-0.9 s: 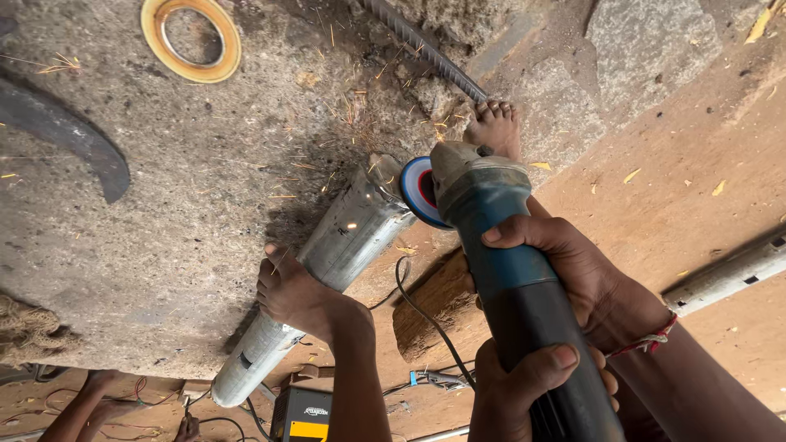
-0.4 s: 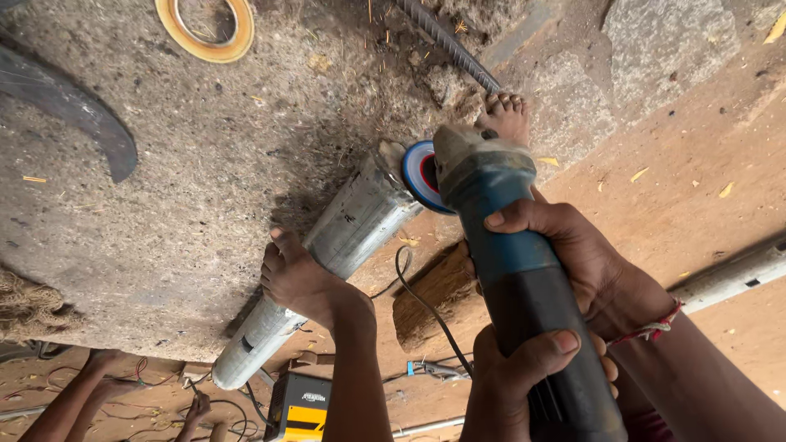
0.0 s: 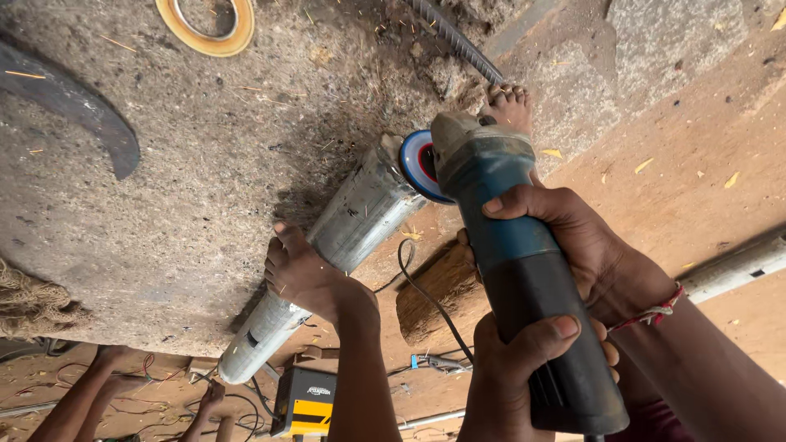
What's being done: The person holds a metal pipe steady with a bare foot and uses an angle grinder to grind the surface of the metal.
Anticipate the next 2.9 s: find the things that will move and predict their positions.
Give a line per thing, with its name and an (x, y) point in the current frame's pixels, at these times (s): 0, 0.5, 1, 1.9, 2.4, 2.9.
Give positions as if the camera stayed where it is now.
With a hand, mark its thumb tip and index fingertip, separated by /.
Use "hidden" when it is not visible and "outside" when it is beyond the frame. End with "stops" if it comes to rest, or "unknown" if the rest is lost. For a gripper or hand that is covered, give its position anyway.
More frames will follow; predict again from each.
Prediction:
blue and black angle grinder: (508, 239) (514, 241) (522, 260) (488, 236) (537, 240) (512, 232)
left hand: (281, 228)/(305, 232) (285, 227)/(304, 238) (276, 230)/(299, 241) (285, 222)/(311, 226) (301, 248)/(285, 213) (303, 237)/(291, 219)
right hand: (500, 204)/(476, 205) (506, 214)/(488, 183) (527, 256)/(489, 244) (483, 275)/(469, 256) (532, 281)/(507, 246) (502, 271)/(488, 251)

